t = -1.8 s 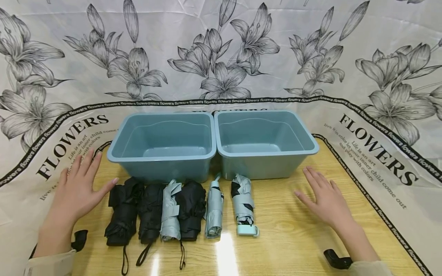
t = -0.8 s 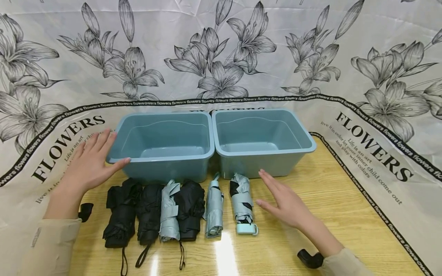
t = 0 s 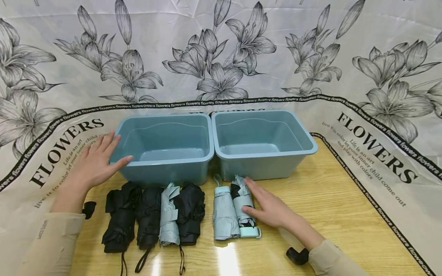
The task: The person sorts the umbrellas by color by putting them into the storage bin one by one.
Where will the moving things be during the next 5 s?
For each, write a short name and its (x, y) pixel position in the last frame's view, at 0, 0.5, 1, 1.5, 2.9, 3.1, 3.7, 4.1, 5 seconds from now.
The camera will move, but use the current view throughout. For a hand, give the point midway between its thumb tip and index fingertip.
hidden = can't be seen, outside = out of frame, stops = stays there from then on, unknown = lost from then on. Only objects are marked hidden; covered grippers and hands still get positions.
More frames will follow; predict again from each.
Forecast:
light blue folded umbrella with black lining: (244, 206) (244, 206) (244, 206) (244, 207) (239, 199) (236, 195) (221, 157) (210, 128) (178, 129)
right hand: (250, 191) (245, 193) (243, 193) (244, 193) (239, 186) (236, 182) (224, 147) (213, 116) (182, 115)

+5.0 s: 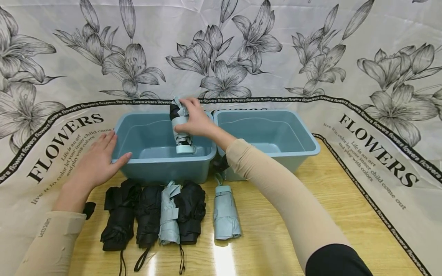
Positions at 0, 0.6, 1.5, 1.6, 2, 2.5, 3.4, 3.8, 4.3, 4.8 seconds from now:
light blue folded umbrella with black lining: (181, 126) (148, 132) (143, 144) (142, 144) (143, 147) (146, 151) stops
right hand: (184, 112) (153, 116) (147, 131) (148, 132) (150, 139) (150, 143) (150, 125) (180, 130) (219, 143) (231, 179)

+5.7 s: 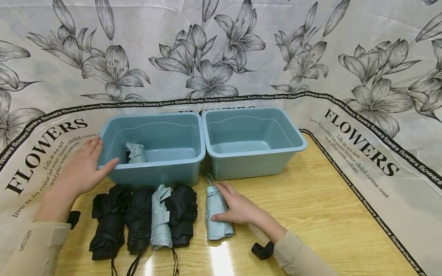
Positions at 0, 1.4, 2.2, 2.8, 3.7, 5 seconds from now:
light blue folded umbrella: (218, 212) (219, 214) (224, 203) (217, 185) (179, 133) (154, 145)
right hand: (220, 198) (222, 196) (229, 184) (223, 164) (188, 115) (160, 134)

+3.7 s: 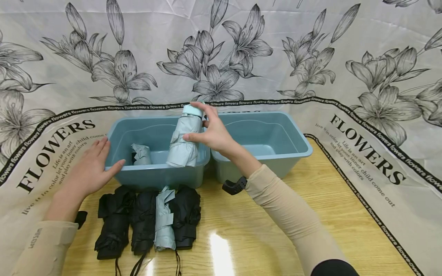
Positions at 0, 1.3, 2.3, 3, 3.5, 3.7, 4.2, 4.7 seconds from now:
light blue folded umbrella: (186, 138) (160, 148) (150, 159) (154, 158) (158, 161) (159, 157) stops
right hand: (195, 119) (166, 137) (154, 158) (160, 163) (155, 151) (152, 145) (157, 130) (177, 145)

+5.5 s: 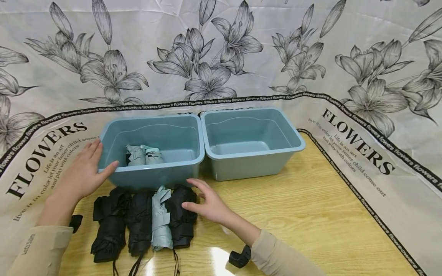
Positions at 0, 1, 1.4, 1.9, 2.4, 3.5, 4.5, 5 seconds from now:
black folded umbrella: (182, 216) (181, 216) (182, 216) (188, 214) (198, 207) (245, 117) (229, 126) (221, 137)
right hand: (192, 190) (184, 202) (185, 201) (192, 198) (205, 192) (257, 105) (236, 116) (227, 131)

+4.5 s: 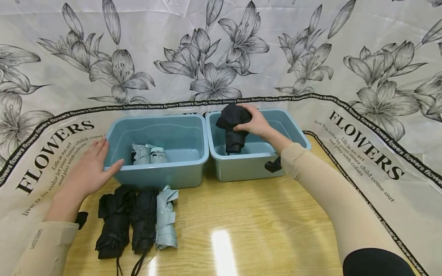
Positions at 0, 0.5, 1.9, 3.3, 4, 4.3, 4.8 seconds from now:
black folded umbrella: (234, 127) (226, 138) (233, 147) stops
right hand: (241, 116) (231, 132) (233, 136) (199, 170) (173, 204) (169, 204) (169, 203)

